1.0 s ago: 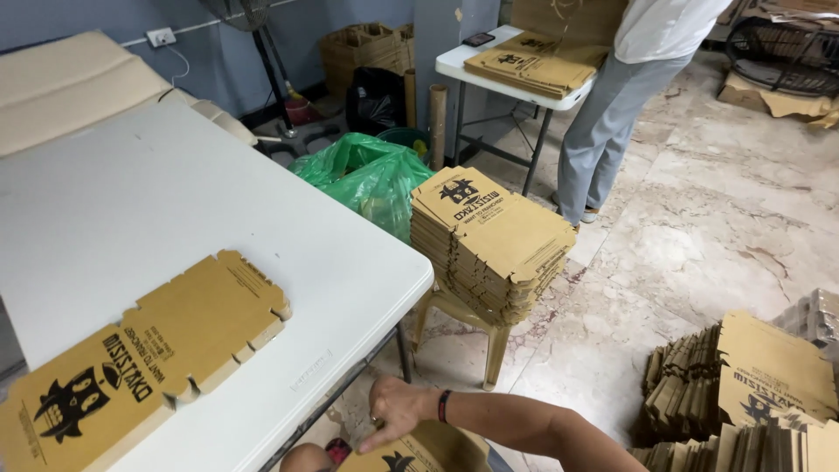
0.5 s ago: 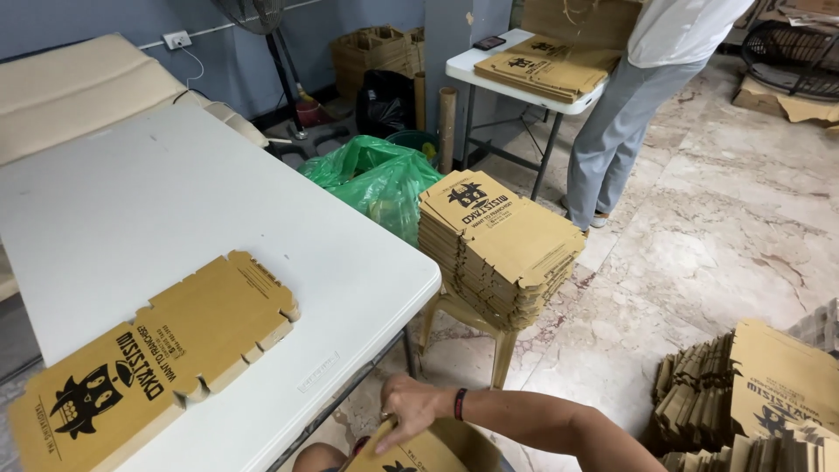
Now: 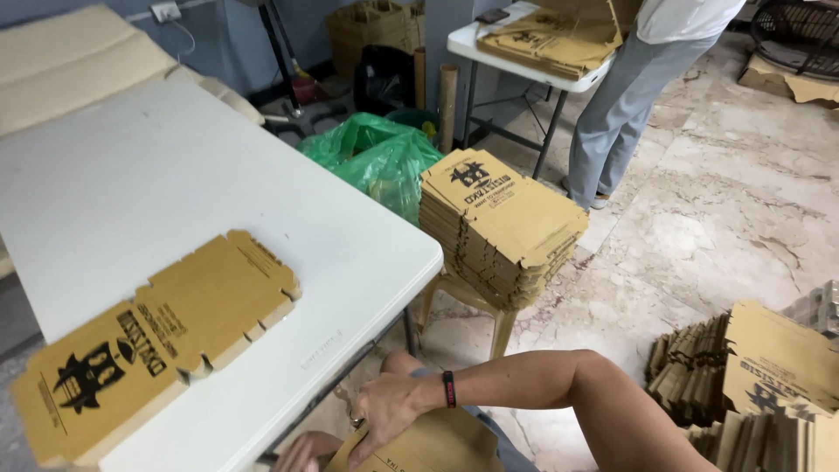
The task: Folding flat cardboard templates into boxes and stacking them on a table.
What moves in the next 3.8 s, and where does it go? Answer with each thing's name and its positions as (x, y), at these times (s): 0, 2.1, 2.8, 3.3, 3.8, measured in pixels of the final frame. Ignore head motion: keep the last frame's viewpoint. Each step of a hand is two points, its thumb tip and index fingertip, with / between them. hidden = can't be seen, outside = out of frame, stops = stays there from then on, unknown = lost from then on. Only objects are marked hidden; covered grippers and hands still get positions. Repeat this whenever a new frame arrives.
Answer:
bundle of flat printed cardboard templates: (426, 448) (445, 444) outside outside outside
right hand: (345, 471)/(386, 427) (420, 389)/(414, 375) (832, 409)/outside (510, 385)/(486, 382) outside

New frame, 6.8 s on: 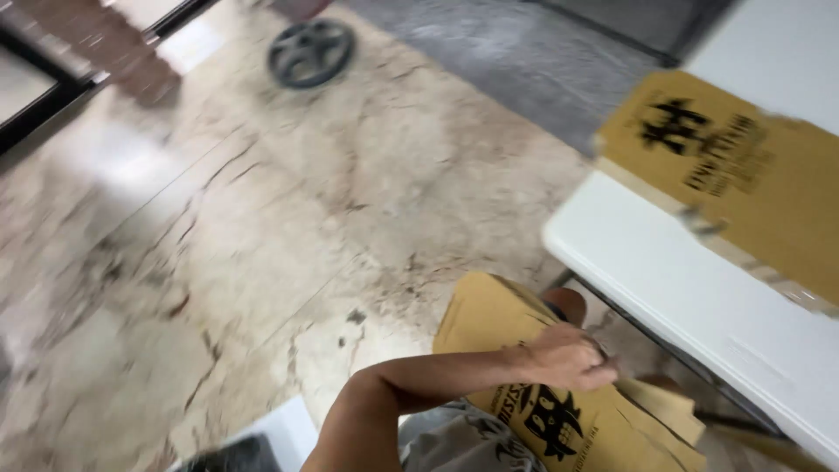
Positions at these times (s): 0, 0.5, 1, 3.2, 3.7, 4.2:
bundle of flat printed cardboard templates: (551, 400) (521, 439) (545, 419) (668, 448) (655, 448) (574, 455)
left hand: (613, 368)/(580, 379) (510, 384)/(505, 396) (502, 354)/(500, 384) unknown

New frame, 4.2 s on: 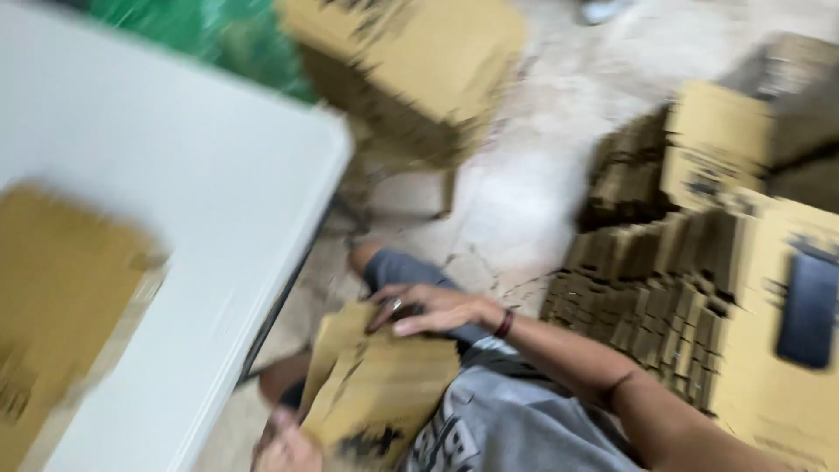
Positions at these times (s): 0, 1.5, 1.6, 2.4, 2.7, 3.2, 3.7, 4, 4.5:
bundle of flat printed cardboard templates: (378, 396) (348, 437) (346, 433) (345, 435) (345, 432) (343, 437) (342, 433) stops
left hand: (288, 439)/(275, 412) outside outside/(305, 471) outside/(301, 466) outside/(302, 467) (263, 469)/(301, 460) (265, 465)/(302, 458) (264, 466)/(301, 458) (270, 461)/(300, 460)
right hand: (393, 334)/(369, 330) (378, 384)/(333, 380) (375, 383)/(340, 387) (392, 411)/(357, 404) (392, 404)/(361, 400) (374, 381)/(346, 390) (396, 411)/(358, 396) (395, 405)/(357, 393) (370, 373)/(336, 383)

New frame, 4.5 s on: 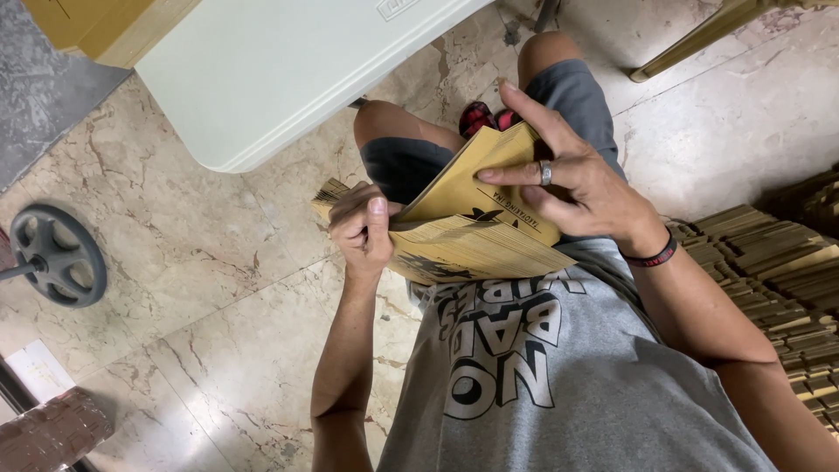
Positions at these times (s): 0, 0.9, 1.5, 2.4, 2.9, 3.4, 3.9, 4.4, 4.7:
right hand: (525, 194)/(487, 178) (524, 239)/(490, 180) (528, 228)/(486, 182) (523, 251)/(489, 192) (516, 236)/(488, 189) (516, 255)/(480, 194) (512, 246)/(483, 199) (503, 222)/(487, 187) (505, 217)/(468, 201)

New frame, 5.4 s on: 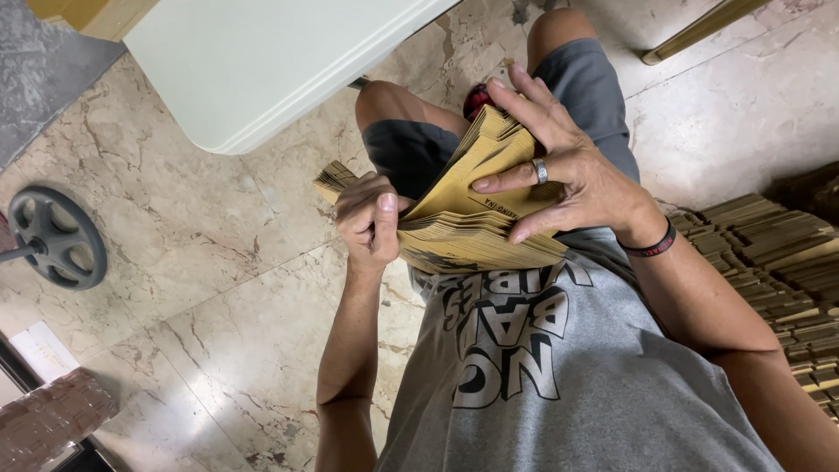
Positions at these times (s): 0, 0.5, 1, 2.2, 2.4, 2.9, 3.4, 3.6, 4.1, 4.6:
right hand: (507, 236)/(478, 184) (502, 218)/(481, 183) (506, 235)/(469, 190) (501, 232)/(473, 190) (493, 206)/(478, 178) (493, 256)/(465, 194) (494, 236)/(468, 192) (495, 230)/(468, 191) (497, 244)/(467, 194) (491, 243)/(469, 198)

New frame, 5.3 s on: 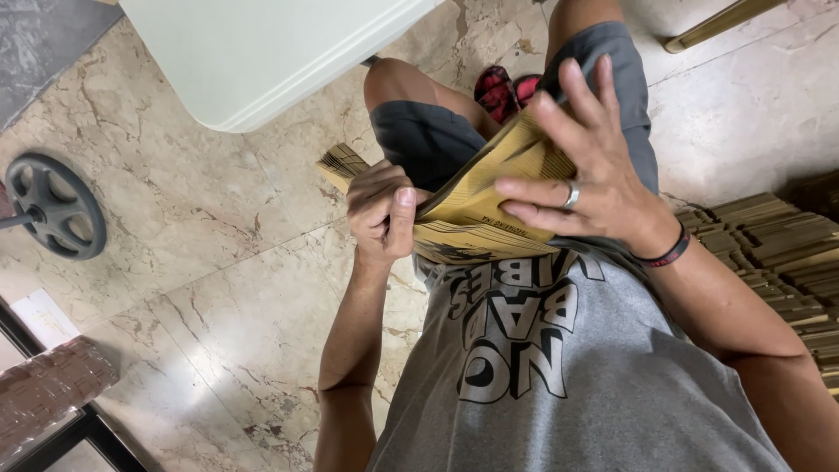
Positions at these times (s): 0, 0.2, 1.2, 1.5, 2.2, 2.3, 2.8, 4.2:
bundle of flat printed cardboard templates: (469, 205) (467, 205) (467, 203) (465, 205) (465, 207) (467, 190) (509, 172) (542, 199)
single flat printed cardboard template: hidden hidden hidden hidden hidden hidden (488, 167) outside
left hand: (410, 187)/(422, 206) (412, 189)/(424, 207) (413, 186)/(424, 205) (413, 189)/(424, 206) (424, 160)/(429, 190) (471, 85)/(462, 132) (650, 53)/(586, 90) (390, 138)/(378, 104)
right hand: (499, 198)/(487, 182) (500, 198)/(484, 180) (510, 212)/(473, 199) (492, 249)/(476, 198) (501, 203)/(498, 174) (528, 169)/(552, 106) (612, 150)/(602, 130) (685, 147)/(616, 118)

